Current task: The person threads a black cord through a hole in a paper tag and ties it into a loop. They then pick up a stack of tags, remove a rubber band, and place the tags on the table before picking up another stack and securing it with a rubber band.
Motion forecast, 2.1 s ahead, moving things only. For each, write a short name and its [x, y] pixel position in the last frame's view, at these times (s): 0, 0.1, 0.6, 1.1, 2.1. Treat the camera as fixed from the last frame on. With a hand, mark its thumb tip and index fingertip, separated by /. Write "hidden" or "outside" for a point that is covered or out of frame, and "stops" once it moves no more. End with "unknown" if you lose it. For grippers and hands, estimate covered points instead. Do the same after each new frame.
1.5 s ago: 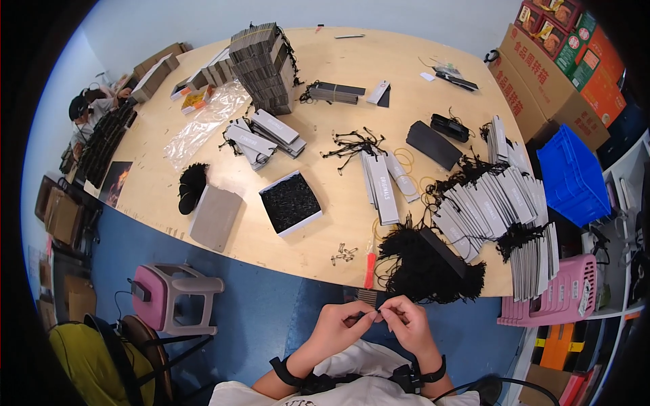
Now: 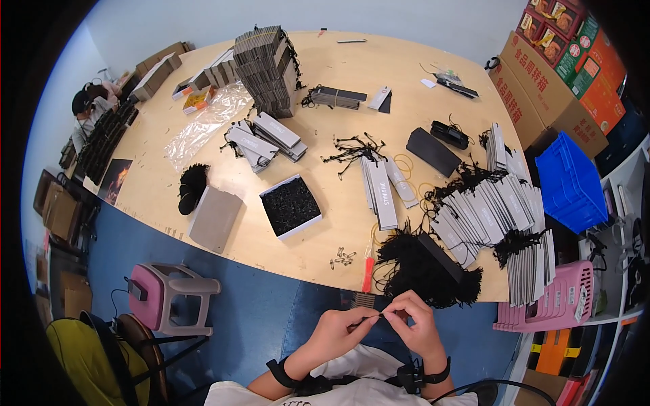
thin black cord: [380, 315] [380, 314] [380, 321] [386, 327] [391, 321]
left hand: [373, 320]/[376, 315] [374, 320]/[377, 315] [373, 323]/[374, 321] [374, 329]/[380, 324] [352, 324]/[359, 318]
right hand: [386, 315]/[387, 311] [386, 314]/[387, 311] [379, 325]/[380, 314] [386, 329]/[389, 324] [415, 322]/[418, 319]

